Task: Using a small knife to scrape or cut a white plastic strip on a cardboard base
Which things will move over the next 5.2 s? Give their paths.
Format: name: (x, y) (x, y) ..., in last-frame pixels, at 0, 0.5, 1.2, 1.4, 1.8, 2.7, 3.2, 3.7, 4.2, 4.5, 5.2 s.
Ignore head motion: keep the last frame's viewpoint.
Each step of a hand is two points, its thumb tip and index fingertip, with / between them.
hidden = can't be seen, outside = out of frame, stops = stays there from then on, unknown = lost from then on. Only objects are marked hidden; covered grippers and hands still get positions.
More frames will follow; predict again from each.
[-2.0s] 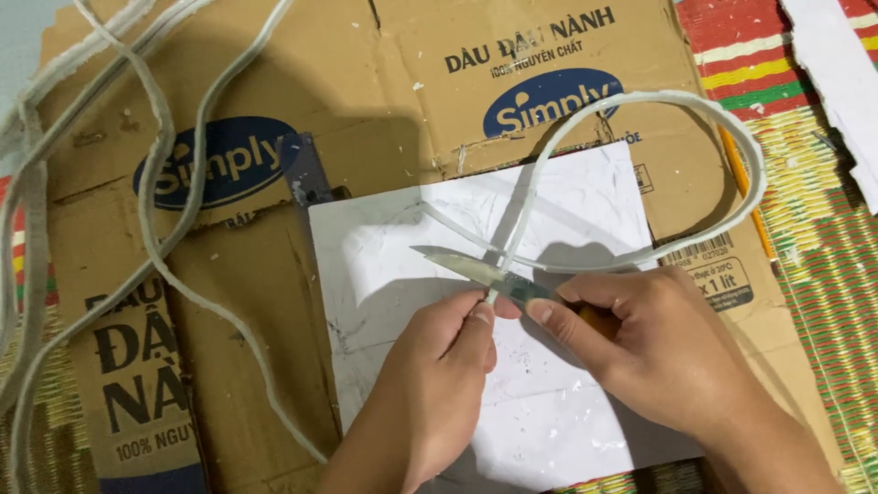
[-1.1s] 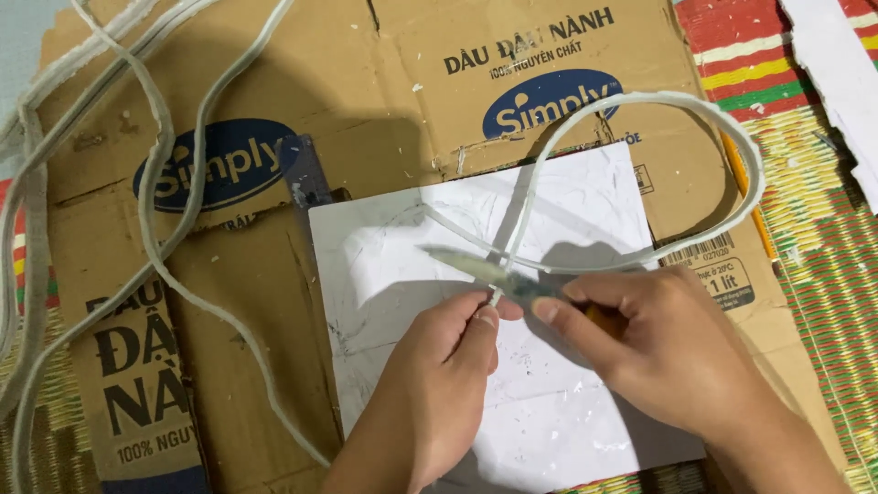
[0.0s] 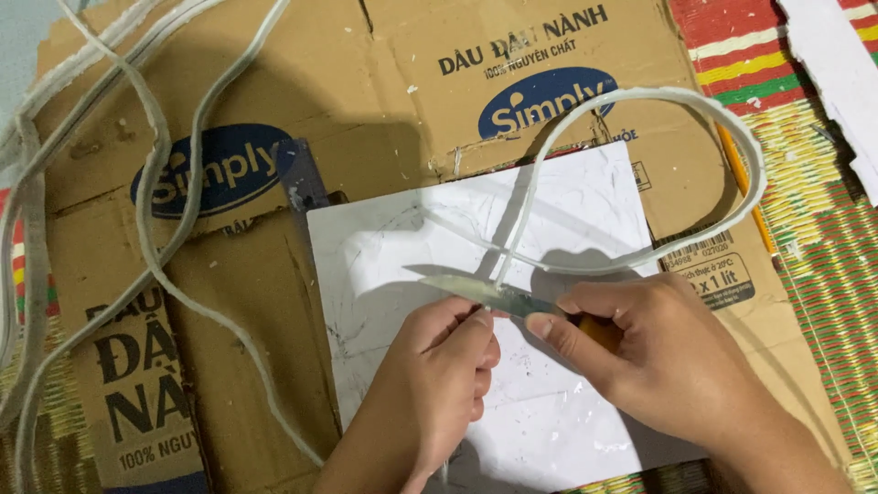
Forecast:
small knife with yellow handle: (523, 303) (522, 292) (522, 307) (521, 301) (558, 266) (566, 267) (571, 265) (544, 292) (533, 301) (523, 301) (524, 295)
white plastic strip: (661, 92) (653, 100) (647, 105) (647, 106) (647, 104) (663, 96) (648, 117) (655, 96) (649, 98) (654, 95) (650, 101)
left hand: (488, 319)/(509, 338) (488, 307)/(515, 323) (485, 320)/(503, 344) (486, 317)/(500, 358) (483, 322)/(512, 302) (483, 316)/(542, 343) (507, 348)/(574, 374) (501, 329)/(529, 337) (493, 320)/(513, 314) (488, 316)/(507, 321) (492, 302)/(518, 303)
right hand: (544, 326)/(565, 351) (545, 313)/(565, 345) (546, 330)/(564, 352) (543, 323)/(557, 348) (582, 290)/(574, 324) (583, 291)/(574, 322) (590, 288)/(578, 318) (570, 320)/(566, 335) (546, 335)/(535, 284) (549, 332)/(522, 287) (555, 324)/(527, 282)

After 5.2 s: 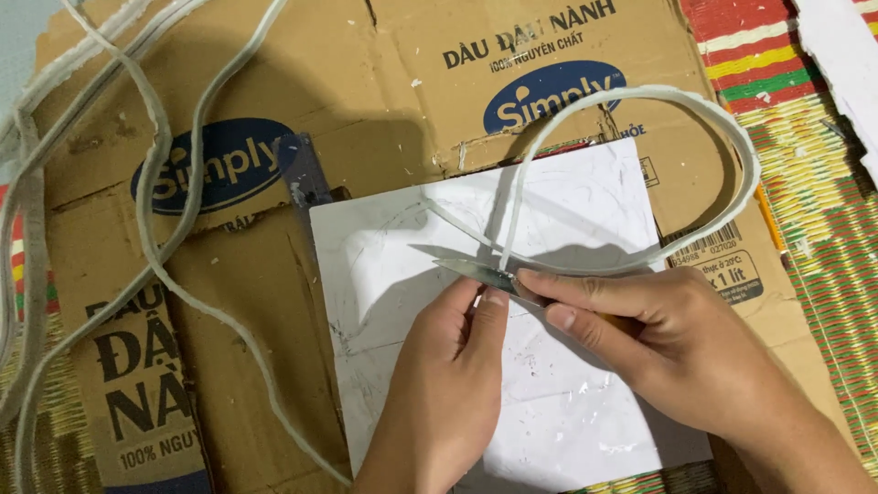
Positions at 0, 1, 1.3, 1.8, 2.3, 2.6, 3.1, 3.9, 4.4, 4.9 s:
small knife with yellow handle: (527, 291) (530, 288) (526, 285) (531, 269) (653, 249) (806, 200) (529, 298) (528, 292) (591, 241) (549, 271)
white plastic strip: (658, 91) (669, 95) (668, 96) (669, 93) (629, 79) (630, 28) (651, 25) (662, 32) stops
left hand: (495, 299)/(520, 299) (496, 308)/(516, 301) (497, 306)/(514, 293) (494, 306)/(508, 289) (484, 300)/(506, 297) (487, 306)/(505, 300) (517, 316)/(533, 332) (509, 308)/(515, 343) (508, 302)/(536, 287) (519, 329)/(542, 300)
right hand: (559, 320)/(530, 278) (558, 325)/(534, 281) (559, 320)/(538, 277) (561, 317)/(540, 277) (577, 302)/(564, 244) (579, 307)/(561, 249) (548, 327)/(524, 274) (555, 333)/(533, 291) (610, 279)/(579, 245) (541, 314)/(542, 316)

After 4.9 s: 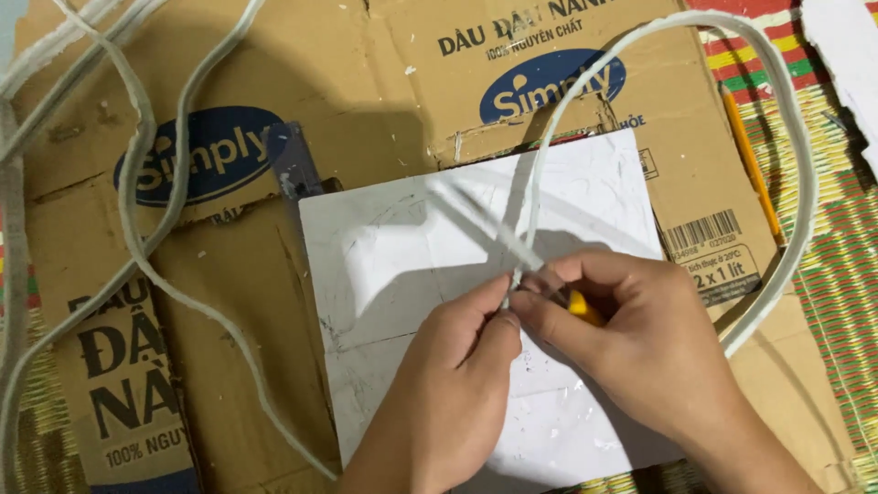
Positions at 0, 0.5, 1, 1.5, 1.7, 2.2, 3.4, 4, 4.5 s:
small knife with yellow handle: (539, 269) (539, 262) (528, 295) (513, 275) (513, 275) (518, 289) (519, 279) (518, 288) (520, 287)
left hand: (508, 329)/(532, 298) (509, 337)/(537, 315) (498, 318)/(524, 332) (505, 313)/(517, 324) (505, 313)/(529, 328) (500, 307)/(517, 347) (507, 307)/(533, 324) (510, 312)/(535, 337) (515, 310)/(537, 334)
right hand: (530, 312)/(532, 315) (530, 297)/(520, 311) (545, 311)/(520, 270) (538, 316)/(515, 274) (541, 313)/(521, 274) (534, 324)/(511, 281) (544, 318)/(534, 294) (544, 321)/(534, 298) (545, 324)/(545, 312)

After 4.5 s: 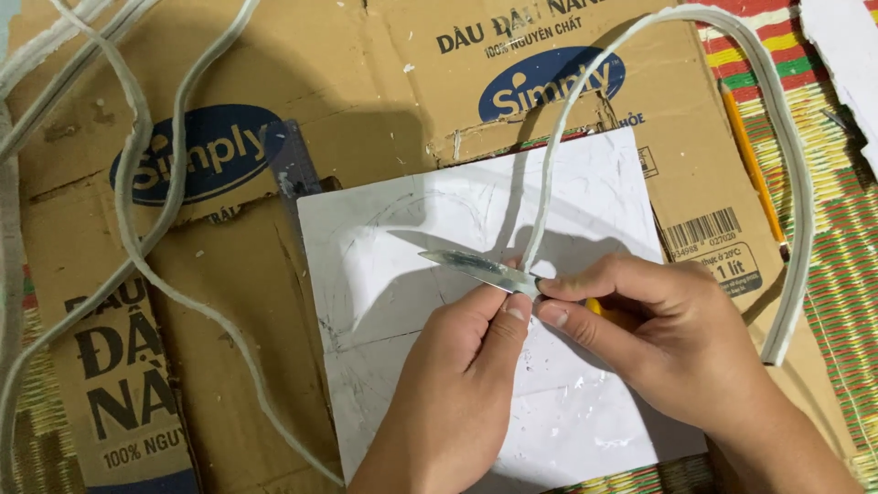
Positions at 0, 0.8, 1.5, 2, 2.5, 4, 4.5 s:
left hand: (520, 308)/(542, 332) (518, 304)/(536, 331) (515, 302)/(526, 351) (517, 306)/(532, 344) (518, 303)/(536, 306) (520, 303)/(541, 331) (517, 303)/(536, 289)

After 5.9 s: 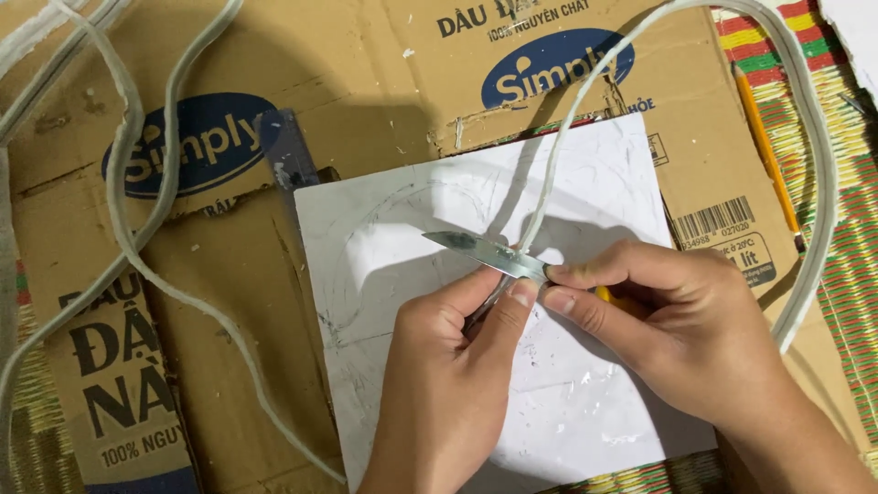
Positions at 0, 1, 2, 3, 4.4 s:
left hand: (522, 297)/(541, 304) (519, 290)/(499, 277) (500, 285)/(522, 329) (502, 285)/(511, 320) (497, 282)/(511, 295)

